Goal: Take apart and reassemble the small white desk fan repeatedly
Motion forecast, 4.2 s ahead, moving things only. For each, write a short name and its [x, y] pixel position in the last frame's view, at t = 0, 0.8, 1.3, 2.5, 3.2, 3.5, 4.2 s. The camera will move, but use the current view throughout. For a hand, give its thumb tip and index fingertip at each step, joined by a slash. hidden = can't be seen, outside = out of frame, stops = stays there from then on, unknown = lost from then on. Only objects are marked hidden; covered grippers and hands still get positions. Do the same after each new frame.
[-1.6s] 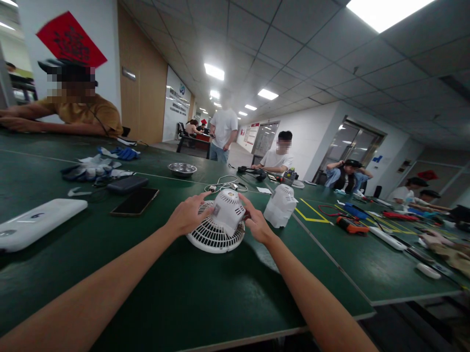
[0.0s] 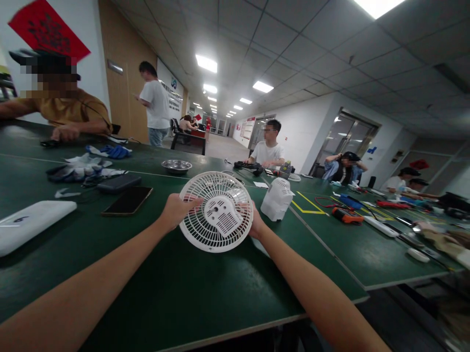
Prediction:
white fan grille with motor: [216, 211] [203, 205] stops
white plastic motor cover: hidden [255, 206] [255, 206] [255, 206] [272, 209] stops
white plastic motor cover: [280, 192] [281, 191] [279, 189] [271, 177] [285, 183] [285, 183] [266, 183]
white plastic motor cover: [273, 208] [273, 207] [273, 203] [261, 195] [279, 197] stops
left hand: [202, 201]/[199, 201] [191, 200]/[187, 202] stops

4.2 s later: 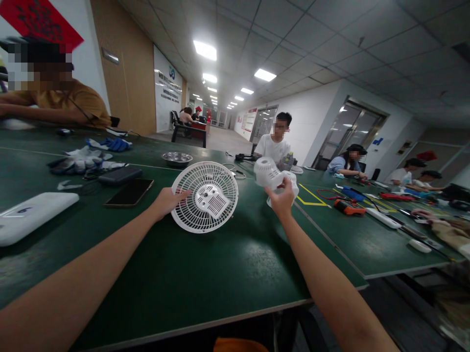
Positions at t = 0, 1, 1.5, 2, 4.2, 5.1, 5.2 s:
white fan grille with motor: [205, 197] [205, 196] [204, 195] [208, 193] [202, 211] stops
white plastic motor cover: [268, 174] [241, 200] [241, 200] hidden [244, 190] [246, 186] [246, 187]
left hand: [193, 193]/[189, 194] [193, 193]/[189, 195] [193, 192]/[188, 194] [186, 181]/[185, 189] [187, 191]/[189, 194] stops

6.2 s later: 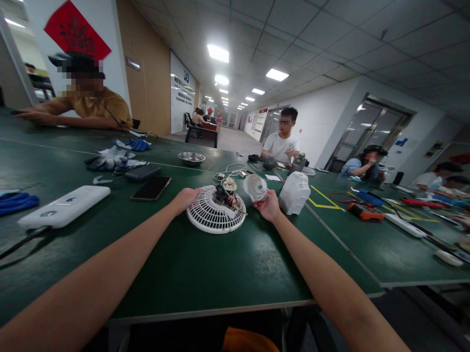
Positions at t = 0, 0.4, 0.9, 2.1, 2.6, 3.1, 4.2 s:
white fan grille with motor: [216, 209] [216, 210] [216, 210] [216, 209] [216, 216] [216, 221] [217, 226]
white plastic motor cover: [255, 188] [254, 188] [254, 188] [253, 186] [227, 191] [231, 194] [232, 198]
left hand: [203, 190]/[203, 197] [204, 190]/[203, 198] [204, 190]/[203, 198] [204, 190]/[201, 196] [211, 192]/[216, 188] [218, 205]/[220, 192] [224, 210]/[220, 198]
right hand: [267, 190]/[260, 191] [267, 190]/[260, 191] [266, 190]/[260, 190] [264, 189]/[263, 183] [234, 205]/[240, 180] [235, 209]/[242, 180] [237, 211]/[243, 180]

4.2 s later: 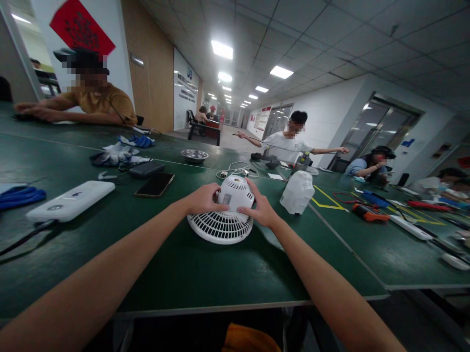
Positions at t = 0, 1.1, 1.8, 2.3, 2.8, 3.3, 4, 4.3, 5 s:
white fan grille with motor: [220, 224] [229, 220] [229, 220] [230, 220] [229, 219] [230, 218] [236, 191] [237, 188] [233, 198]
white plastic motor cover: [236, 196] [237, 194] [237, 195] [237, 195] [237, 197] [239, 191] [255, 178] hidden hidden
left hand: [228, 208]/[223, 196] [229, 214]/[230, 173] [233, 213]/[235, 179] [233, 212]/[236, 179] [229, 218]/[235, 179] [235, 204]/[233, 175] [201, 172]/[209, 176] [216, 184]/[216, 181] [220, 190]/[216, 191]
right hand: [240, 209]/[247, 178] [243, 210]/[248, 180] [245, 213]/[245, 181] [246, 214]/[245, 182] [246, 215]/[244, 183] [238, 206]/[249, 176] [256, 189]/[261, 181] [256, 189]/[247, 191] unknown

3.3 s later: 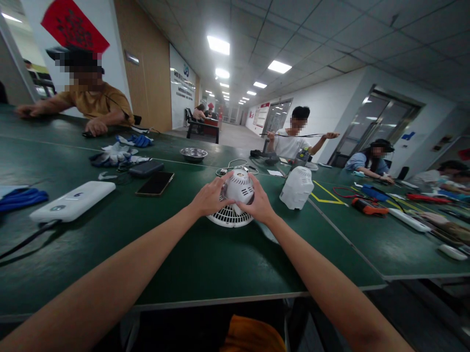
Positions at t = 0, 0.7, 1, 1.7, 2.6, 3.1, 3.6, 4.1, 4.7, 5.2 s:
white fan grille with motor: [231, 214] [236, 188] [236, 184] [233, 194] [225, 192] stops
white plastic motor cover: [294, 197] [294, 197] [294, 197] [294, 197] [293, 196] [294, 181] [278, 180] [299, 183] stops
white plastic motor cover: [239, 188] [254, 174] hidden hidden [268, 192] [268, 192] [268, 192] [288, 196] [292, 197] [292, 197]
white plastic motor cover: [300, 179] [300, 179] [300, 179] [300, 179] [303, 181] [311, 172] [285, 165] [307, 170] stops
left hand: [235, 200]/[233, 172] [201, 169]/[209, 174] [215, 181]/[216, 178] [220, 187]/[216, 189] [215, 189]/[211, 189] stops
right hand: [238, 203]/[249, 173] [256, 186]/[260, 177] [256, 185]/[247, 187] unknown

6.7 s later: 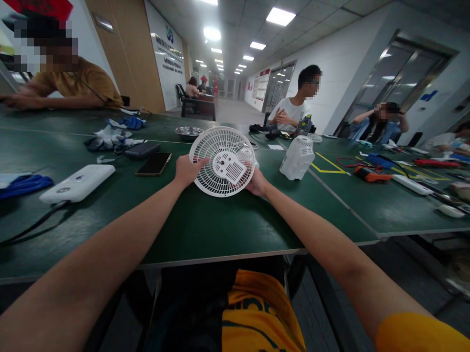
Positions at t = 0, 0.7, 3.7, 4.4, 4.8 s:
white fan grille with motor: [222, 162] [215, 173] [220, 181] stops
left hand: [208, 159]/[204, 162] [193, 150]/[203, 164] [205, 162]/[207, 167] stops
right hand: [244, 161]/[232, 171] [236, 172]/[243, 159] [186, 319]/[166, 330] [254, 164]/[262, 155] [261, 158]/[254, 162]

